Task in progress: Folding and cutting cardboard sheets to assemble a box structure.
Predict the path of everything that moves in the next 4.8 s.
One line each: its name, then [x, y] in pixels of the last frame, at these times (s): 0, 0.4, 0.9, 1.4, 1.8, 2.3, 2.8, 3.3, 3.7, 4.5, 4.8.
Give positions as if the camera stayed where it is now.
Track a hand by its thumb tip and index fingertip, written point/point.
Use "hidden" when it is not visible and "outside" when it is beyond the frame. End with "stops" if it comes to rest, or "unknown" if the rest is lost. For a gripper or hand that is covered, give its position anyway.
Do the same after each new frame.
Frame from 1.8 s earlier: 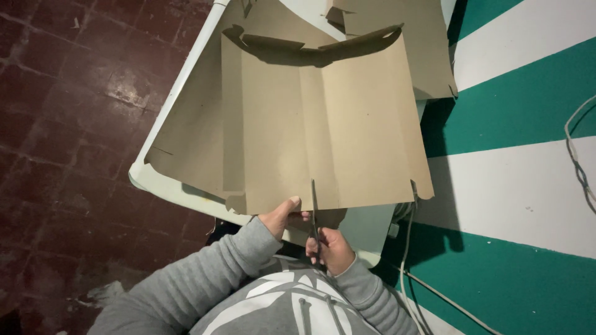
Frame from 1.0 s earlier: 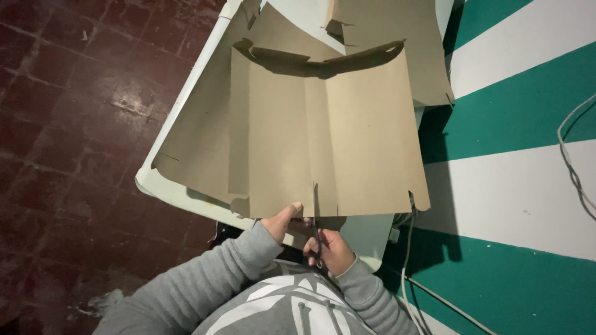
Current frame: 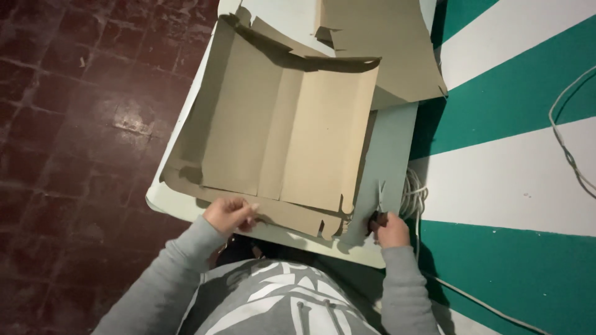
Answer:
creased brown cardboard box blank: [283, 130] [290, 130] [302, 135] [312, 133] [316, 129] [311, 125] [313, 131] [308, 127] [307, 129] [302, 125] [306, 129]
black-handled scissors: [380, 208] [383, 207] [402, 218] stops
left hand: [254, 207]/[249, 218] [199, 171]/[203, 159] [220, 186]/[228, 175] [260, 182]/[249, 175] [257, 177]/[234, 165] [256, 185]/[251, 154] [262, 203]/[270, 194] [269, 184]/[266, 185] [269, 186]/[265, 186] [293, 197]/[297, 192] [293, 203]/[297, 198]
right hand: [373, 222]/[383, 223] [380, 204]/[387, 206] [268, 218]/[271, 185] [278, 185]/[292, 183] [294, 182]/[314, 171] [308, 206]/[322, 181] [301, 217]/[314, 187] [310, 203]/[309, 191] [302, 185]/[318, 172] [323, 210]/[325, 192] [318, 218]/[325, 196]

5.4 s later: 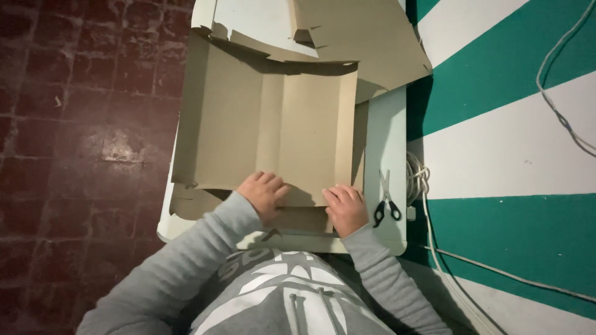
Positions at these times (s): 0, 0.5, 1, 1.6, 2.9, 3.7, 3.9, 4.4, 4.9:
creased brown cardboard box blank: [270, 127] [268, 122] [265, 122] [257, 124] [239, 120] [241, 120] [240, 121] [240, 121] [233, 123]
left hand: [281, 210]/[285, 189] [295, 185]/[282, 172] [290, 223]/[286, 179] [310, 224]/[311, 181] [277, 184]/[274, 178] [278, 185]/[275, 178] [278, 186]/[275, 179] [278, 183]/[276, 177] [276, 179]/[273, 177]
right hand: [329, 208]/[324, 192] [316, 183]/[331, 184] [313, 181]/[333, 171] [338, 201]/[333, 180] [305, 192]/[314, 181] [315, 187]/[324, 177] [313, 186]/[318, 186] [309, 201]/[312, 190] [301, 185]/[307, 181]

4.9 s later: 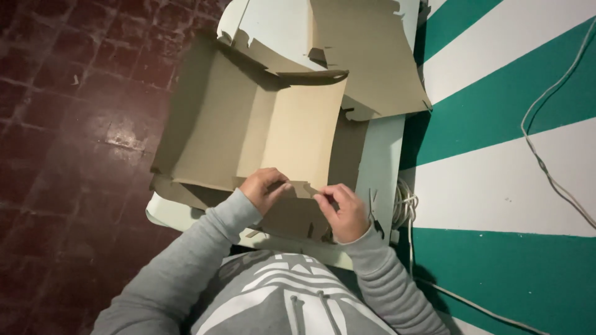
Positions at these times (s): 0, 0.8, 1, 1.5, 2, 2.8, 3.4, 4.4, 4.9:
creased brown cardboard box blank: [258, 128] [257, 131] [255, 129] [266, 119] [290, 112] [298, 138] [298, 126] [290, 127] [291, 130]
left hand: [290, 187]/[287, 185] [291, 187]/[289, 188] [292, 188]/[290, 188] [222, 174]/[233, 163] [217, 167]/[228, 155] [295, 209]/[298, 202] [312, 204]/[310, 202] [292, 204]/[295, 201] [240, 186]/[255, 179]
right hand: [317, 196]/[323, 193] [308, 193]/[313, 191] [303, 192]/[308, 191] [343, 179]/[344, 174] [369, 155]/[369, 149] [333, 227]/[334, 221] [328, 214]/[333, 214] [322, 213]/[321, 204] [367, 177]/[362, 172]

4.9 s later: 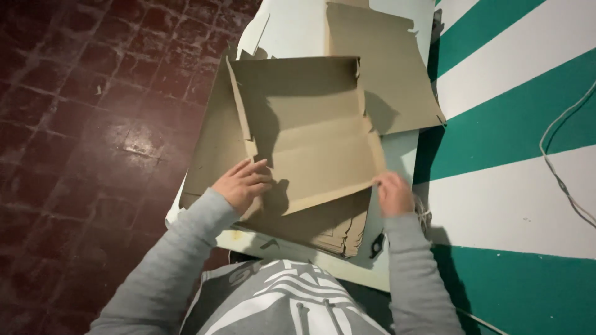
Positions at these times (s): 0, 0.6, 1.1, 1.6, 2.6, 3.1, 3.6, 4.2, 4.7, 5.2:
creased brown cardboard box blank: [305, 138] [309, 129] [285, 126] [279, 123] [304, 129] [295, 134] [300, 125] [302, 125] [301, 130] [300, 160]
left hand: [254, 190]/[269, 184] [284, 199]/[287, 192] [301, 201]/[301, 199] [302, 201]/[302, 199] [237, 173]/[252, 162] [279, 212]/[279, 207] [298, 205]/[297, 201] [298, 204]/[295, 201] [299, 213]/[301, 210] [241, 160]/[229, 145]
right hand: [380, 186]/[375, 181] [300, 223]/[306, 214] [318, 211]/[324, 210] [316, 209]/[315, 206] [368, 190]/[363, 187] [350, 185]/[342, 173] [315, 222]/[319, 219] [314, 219]/[316, 215] [321, 224]/[322, 218] [359, 189]/[370, 181]

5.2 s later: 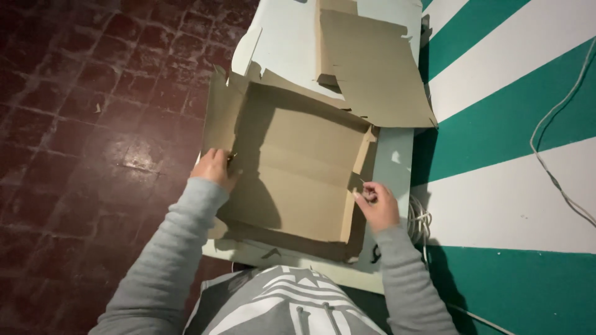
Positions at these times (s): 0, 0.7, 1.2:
creased brown cardboard box blank: [296, 169] [294, 176] [299, 190]
left hand: [238, 171]/[226, 157] [228, 166]/[225, 148] [231, 178]/[236, 148]
right hand: [356, 196]/[366, 188] [354, 178]/[361, 173] [360, 188]/[360, 180]

